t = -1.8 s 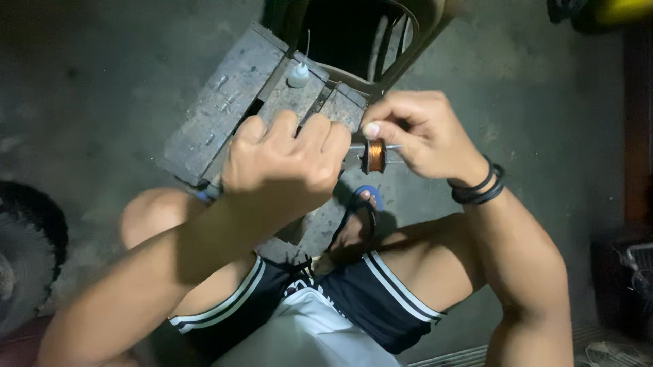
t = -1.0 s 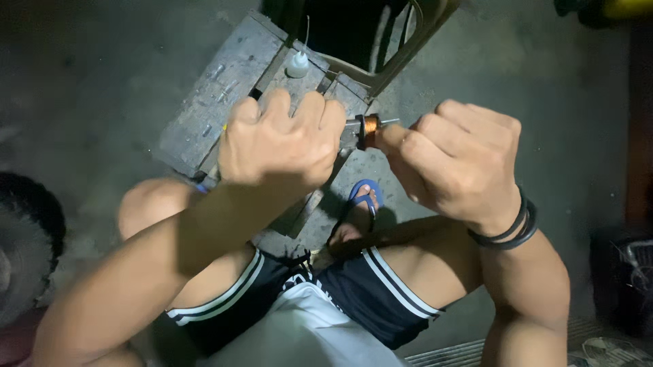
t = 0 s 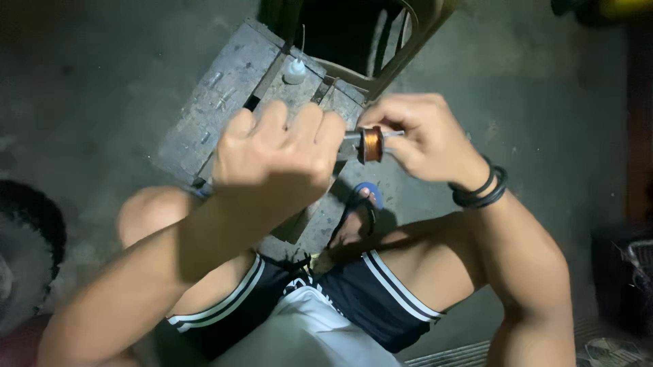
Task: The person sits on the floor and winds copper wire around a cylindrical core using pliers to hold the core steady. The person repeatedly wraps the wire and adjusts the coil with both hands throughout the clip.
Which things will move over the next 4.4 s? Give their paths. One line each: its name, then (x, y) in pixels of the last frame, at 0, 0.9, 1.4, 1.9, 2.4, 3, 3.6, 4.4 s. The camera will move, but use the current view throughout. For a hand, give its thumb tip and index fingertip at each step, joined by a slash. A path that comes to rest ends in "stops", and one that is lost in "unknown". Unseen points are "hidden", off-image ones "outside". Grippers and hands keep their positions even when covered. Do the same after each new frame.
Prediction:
yellow-handled pliers: (346, 145) (354, 157) (336, 115) (350, 149) (345, 136) (354, 150) (339, 123) (334, 154)
copper wire coil on core: (371, 145) (376, 159) (360, 112) (373, 150) (371, 134) (374, 153) (364, 121) (352, 151)
left hand: (300, 118)/(306, 155) (301, 130)/(313, 163) (289, 104)/(301, 120) (309, 125)/(315, 155) (309, 109)/(309, 139) (314, 126)/(312, 153) (287, 112)/(302, 134) (287, 136)/(299, 159)
right hand: (385, 146)/(365, 134) (373, 100)/(379, 107) (363, 156)/(367, 161) (383, 119)/(384, 121) (367, 142)/(378, 151) (395, 118)/(390, 125) (359, 155)/(358, 158) (358, 145)/(382, 165)

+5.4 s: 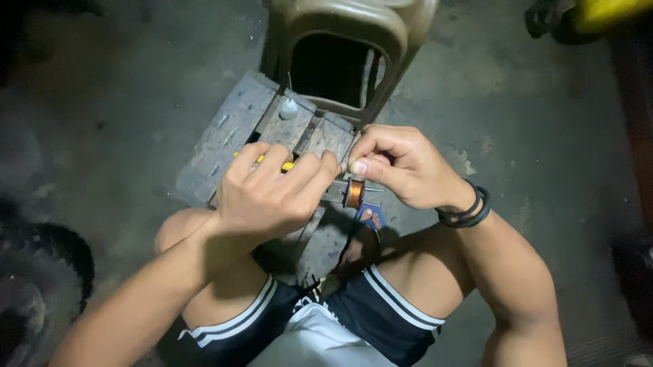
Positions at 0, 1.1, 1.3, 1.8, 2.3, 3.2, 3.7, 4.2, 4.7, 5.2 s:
yellow-handled pliers: (333, 190) (344, 188) (344, 186) (347, 180) (341, 99) (337, 102) (301, 85) (270, 81) (330, 100) (331, 101)
copper wire coil on core: (354, 193) (365, 191) (365, 189) (370, 184) (364, 93) (361, 92) (375, 75) (394, 61) (395, 66) (364, 85)
left hand: (316, 159)/(326, 158) (333, 158)/(325, 169) (331, 159)/(325, 172) (329, 152)/(345, 140) (324, 108)/(320, 73) (338, 116)/(329, 93) (318, 107)/(304, 82) (297, 116)/(278, 73) (304, 134)/(309, 82) (302, 131)/(308, 84)
right hand: (350, 165)/(350, 170) (366, 158)/(364, 160) (375, 169)/(367, 166) (360, 147)/(355, 145) (385, 106)/(374, 95) (363, 103)/(363, 86) (373, 91)/(373, 67) (392, 75)/(391, 49) (394, 82)/(391, 55) (367, 98)/(363, 76)

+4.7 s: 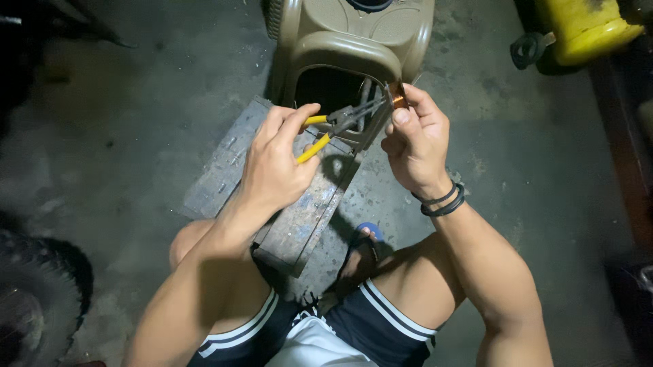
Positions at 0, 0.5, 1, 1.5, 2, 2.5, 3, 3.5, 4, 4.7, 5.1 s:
yellow-handled pliers: (337, 123) (338, 124) (338, 126) (338, 130) (334, 131) (322, 125) (314, 129) (316, 142) (324, 163) (308, 143) (310, 155)
copper wire coil on core: (397, 96) (369, 112) (371, 113) (367, 117) (363, 120) (348, 114) (340, 119) (340, 137) (347, 160) (333, 138) (332, 151)
left hand: (311, 154)/(319, 107) (310, 150)/(318, 109) (316, 145)/(315, 125) (310, 144)/(313, 123) (305, 146)/(305, 131) (295, 138)/(292, 127) (290, 137)/(285, 125) (284, 141)/(277, 141) (288, 160)/(287, 151) (286, 146)/(275, 135) (280, 153)/(274, 150)
right hand: (396, 110)/(393, 86) (371, 123)/(368, 103) (371, 128)/(367, 104) (368, 132)/(364, 109) (363, 138)/(357, 112) (357, 138)/(355, 134) (351, 155)/(343, 152) (359, 163)/(358, 168) (359, 148)/(355, 151) (338, 159)/(341, 163) (342, 164)/(357, 172)

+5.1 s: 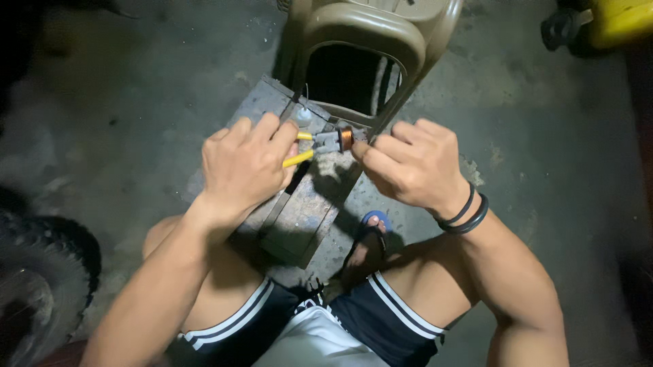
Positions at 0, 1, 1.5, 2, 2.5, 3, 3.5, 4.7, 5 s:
yellow-handled pliers: (321, 143) (318, 136) (331, 160) (317, 131) (326, 160) (321, 131) (331, 164) (335, 172) (329, 162)
copper wire coil on core: (346, 140) (341, 133) (359, 159) (342, 125) (353, 160) (346, 125) (357, 162) (364, 170) (361, 158)
left hand: (289, 140)/(282, 137) (286, 135)/(277, 138) (298, 155)/(291, 157) (284, 132)/(277, 133) (294, 154)/(284, 158) (285, 134)/(280, 137) (292, 164)/(289, 163) (296, 167)/(298, 163) (286, 161)/(288, 152)
right hand: (356, 155)/(373, 164) (365, 153)/(369, 153) (365, 127)/(353, 133) (362, 167)/(366, 169) (357, 121)/(353, 121) (355, 159)/(358, 160) (370, 133)/(373, 137) (373, 132)/(362, 133) (361, 144)/(353, 147)

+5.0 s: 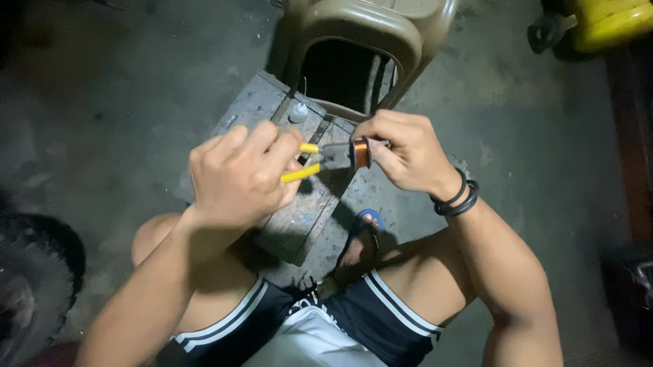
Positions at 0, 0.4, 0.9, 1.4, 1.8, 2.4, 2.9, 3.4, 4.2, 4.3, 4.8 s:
yellow-handled pliers: (329, 157) (318, 129) (333, 164) (319, 125) (331, 151) (329, 126) (333, 149) (331, 136) (340, 169) (341, 171) (331, 120)
copper wire coil on core: (360, 153) (345, 122) (362, 168) (347, 119) (358, 149) (359, 120) (361, 147) (361, 132) (368, 169) (370, 172) (357, 111)
left hand: (285, 156)/(287, 147) (274, 137)/(277, 124) (298, 162)/(298, 149) (277, 127)/(282, 116) (291, 151)/(291, 145) (288, 134)/(292, 118) (293, 150)/(295, 144) (292, 144)/(296, 126) (303, 164)/(301, 160) (303, 165)/(308, 152) (292, 139)/(292, 118)
right hand: (360, 139)/(352, 143) (362, 155)/(366, 164) (372, 122)/(365, 124) (358, 156)/(358, 160) (380, 145)/(381, 149) (364, 143)/(365, 147) (378, 140)/(375, 143) (369, 136)/(370, 143) (379, 129)/(378, 132) (375, 131)/(371, 131) (373, 141)/(373, 149)

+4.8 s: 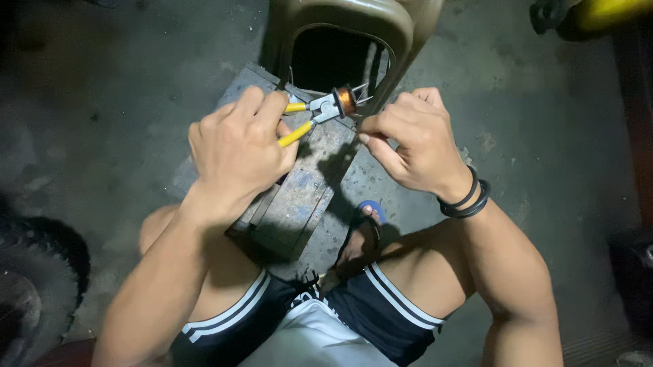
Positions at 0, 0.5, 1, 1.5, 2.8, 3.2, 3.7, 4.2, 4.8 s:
yellow-handled pliers: (319, 110) (325, 149) (325, 134) (318, 121) (320, 110) (317, 108) (333, 145) (332, 133) (321, 104)
copper wire coil on core: (345, 100) (352, 147) (355, 129) (343, 112) (347, 98) (342, 97) (360, 141) (362, 125) (346, 94)
left hand: (281, 131)/(279, 110) (288, 156)/(286, 149) (290, 149)/(295, 130) (288, 141)/(279, 129) (289, 138)/(290, 114) (282, 136)/(283, 115) (295, 155)/(295, 144) (295, 138)/(296, 125) (283, 119)/(279, 112)
right hand: (363, 130)/(364, 138) (364, 123)/(366, 130) (365, 123)/(361, 130) (366, 128)/(365, 136) (365, 126)/(363, 133) (365, 132)/(364, 142) (379, 117)/(376, 127) (377, 118)/(371, 120) (372, 122)/(374, 131)

